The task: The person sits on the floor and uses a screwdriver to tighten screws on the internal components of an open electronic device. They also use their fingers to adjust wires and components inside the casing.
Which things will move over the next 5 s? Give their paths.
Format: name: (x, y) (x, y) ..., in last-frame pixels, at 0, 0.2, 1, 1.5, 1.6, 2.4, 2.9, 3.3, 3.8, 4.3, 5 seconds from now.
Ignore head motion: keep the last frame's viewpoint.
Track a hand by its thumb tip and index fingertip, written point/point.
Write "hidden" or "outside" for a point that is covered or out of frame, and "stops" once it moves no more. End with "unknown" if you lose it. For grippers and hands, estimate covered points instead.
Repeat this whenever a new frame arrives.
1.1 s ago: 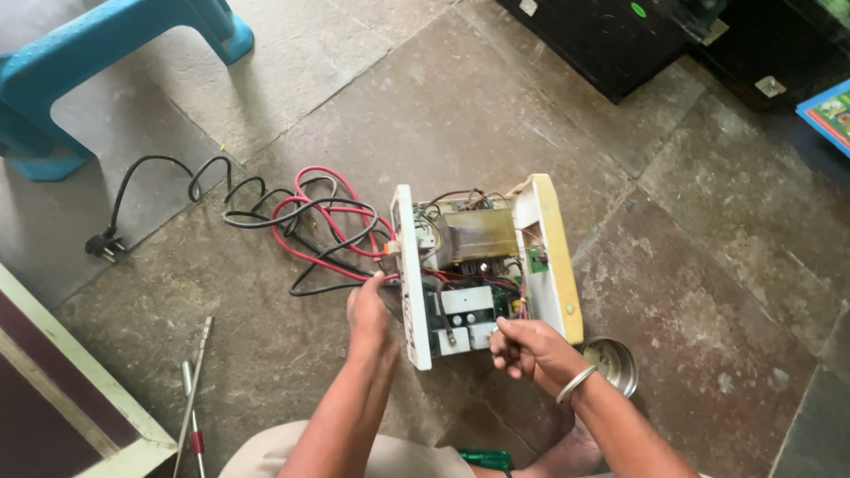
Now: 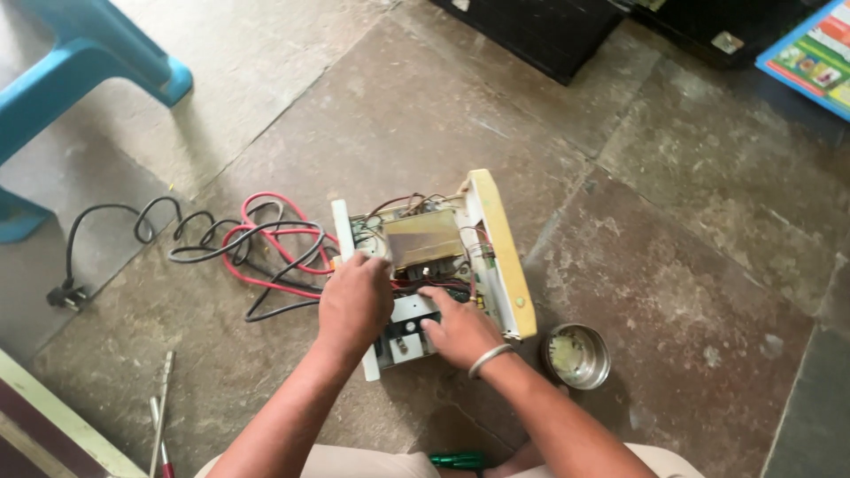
thick black cable: (284, 309) (288, 313) (301, 320) (303, 325) (303, 327) (298, 318) (286, 314) (269, 322) (284, 313) stops
left hand: (384, 279)/(387, 274) (396, 290)/(395, 300) (425, 267)/(416, 285) (386, 258)/(387, 272) (391, 262)/(390, 281) (404, 271)/(402, 300) (416, 273)/(403, 302) (356, 279)/(352, 279) (323, 290)/(331, 295) (332, 288)/(344, 289) (340, 286)/(349, 291)
right hand: (425, 323)/(425, 289) (425, 325)/(422, 293) (424, 337)/(422, 297) (428, 338)/(425, 291) (427, 330)/(425, 299) (411, 310)/(416, 311) (399, 309)/(410, 300) (401, 300)/(411, 298) (417, 286)/(419, 282) (420, 289)/(427, 280) (414, 297)/(422, 288)

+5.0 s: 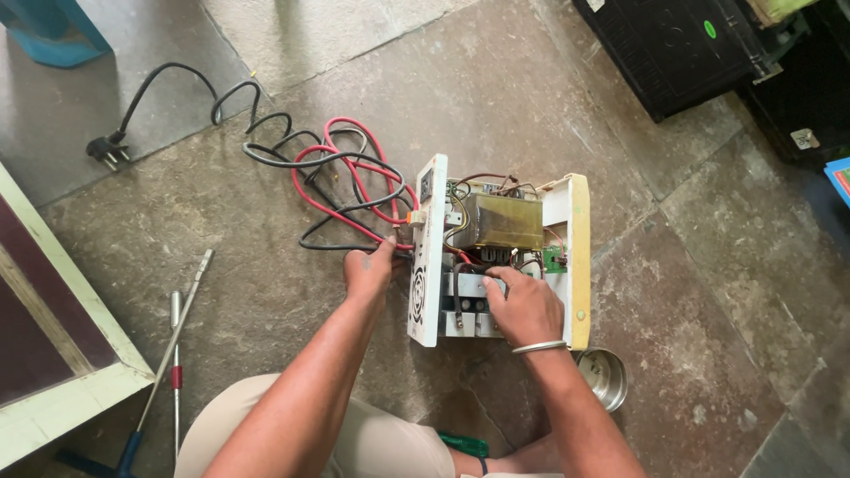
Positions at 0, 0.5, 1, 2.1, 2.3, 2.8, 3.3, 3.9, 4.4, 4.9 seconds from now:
thick black cable: (340, 247) (346, 249) (351, 249) (358, 258) (359, 258) (369, 263) (363, 251) (366, 248) (394, 249) (351, 239)
left hand: (392, 239)/(397, 247) (402, 240)/(399, 256) (405, 243)/(406, 258) (484, 279)/(470, 267) (475, 288)/(452, 276) (472, 287)/(470, 276) (460, 269)/(467, 268) (474, 257)/(462, 260) (380, 208)/(372, 196) (384, 223)/(379, 228)

